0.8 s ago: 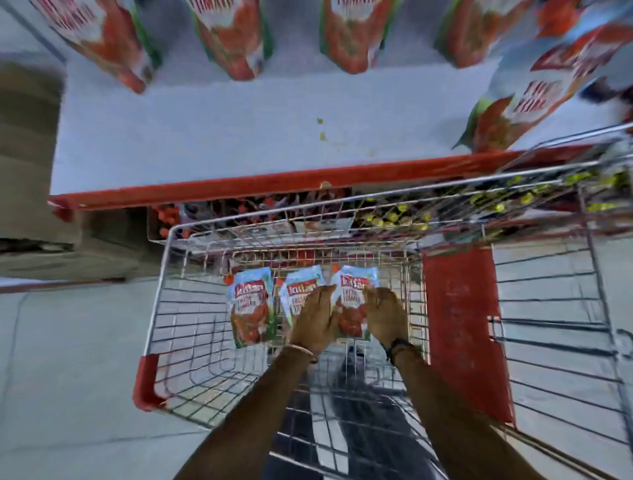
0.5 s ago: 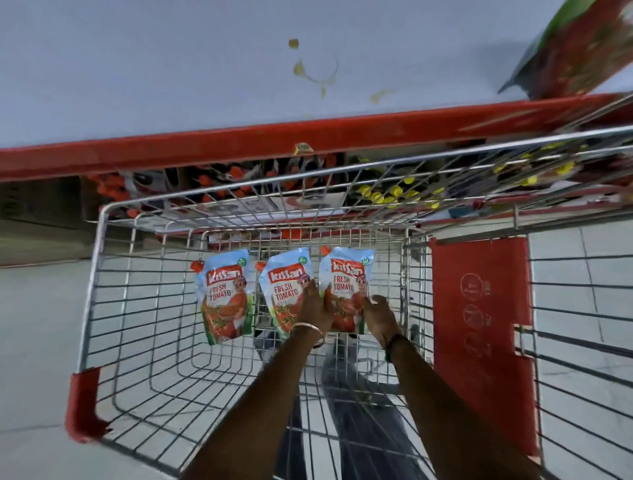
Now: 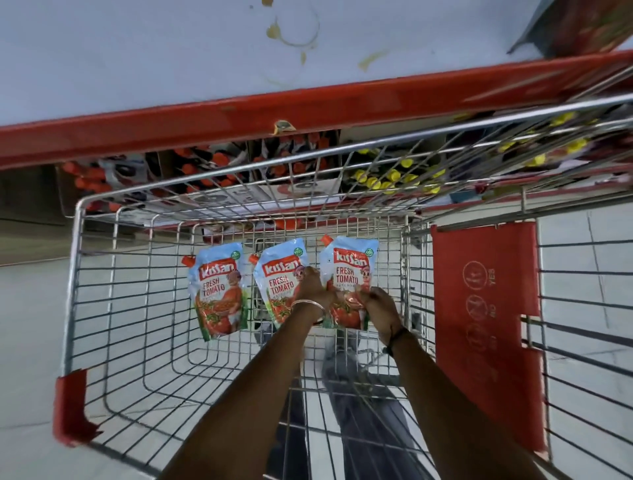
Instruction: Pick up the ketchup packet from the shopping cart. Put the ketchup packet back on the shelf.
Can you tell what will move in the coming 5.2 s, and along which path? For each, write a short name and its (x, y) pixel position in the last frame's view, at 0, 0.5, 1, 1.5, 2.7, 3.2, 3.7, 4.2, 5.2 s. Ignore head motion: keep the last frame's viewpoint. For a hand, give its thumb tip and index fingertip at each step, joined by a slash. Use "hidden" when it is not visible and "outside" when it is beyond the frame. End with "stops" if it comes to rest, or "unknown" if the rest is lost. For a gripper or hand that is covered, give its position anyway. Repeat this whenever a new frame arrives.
Kissan tomato ketchup pouch: (348, 281) (361, 258) outside outside outside stops
Kissan tomato ketchup pouch: (281, 282) (281, 282) (281, 282) (281, 282) (283, 286) (282, 283) (233, 274) outside outside
right hand: (354, 288)/(351, 296) (378, 293)/(386, 271) unknown

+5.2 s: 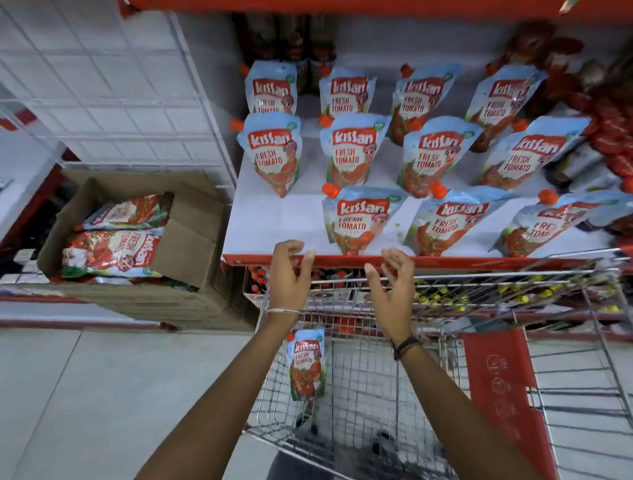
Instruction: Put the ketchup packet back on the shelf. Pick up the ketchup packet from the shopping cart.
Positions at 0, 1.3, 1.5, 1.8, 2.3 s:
Kissan tomato ketchup pouch: (307, 363) (314, 356) (313, 344) (302, 314) (263, 218)
left hand: (312, 251)/(303, 245) (301, 368)/(300, 365) (297, 355)/(300, 350) (280, 332)/(277, 321) (239, 230)/(228, 220)
right hand: (368, 267)/(384, 251) (325, 369)/(330, 365) (328, 354)/(333, 350) (319, 325)/(326, 315) (282, 228)/(294, 221)

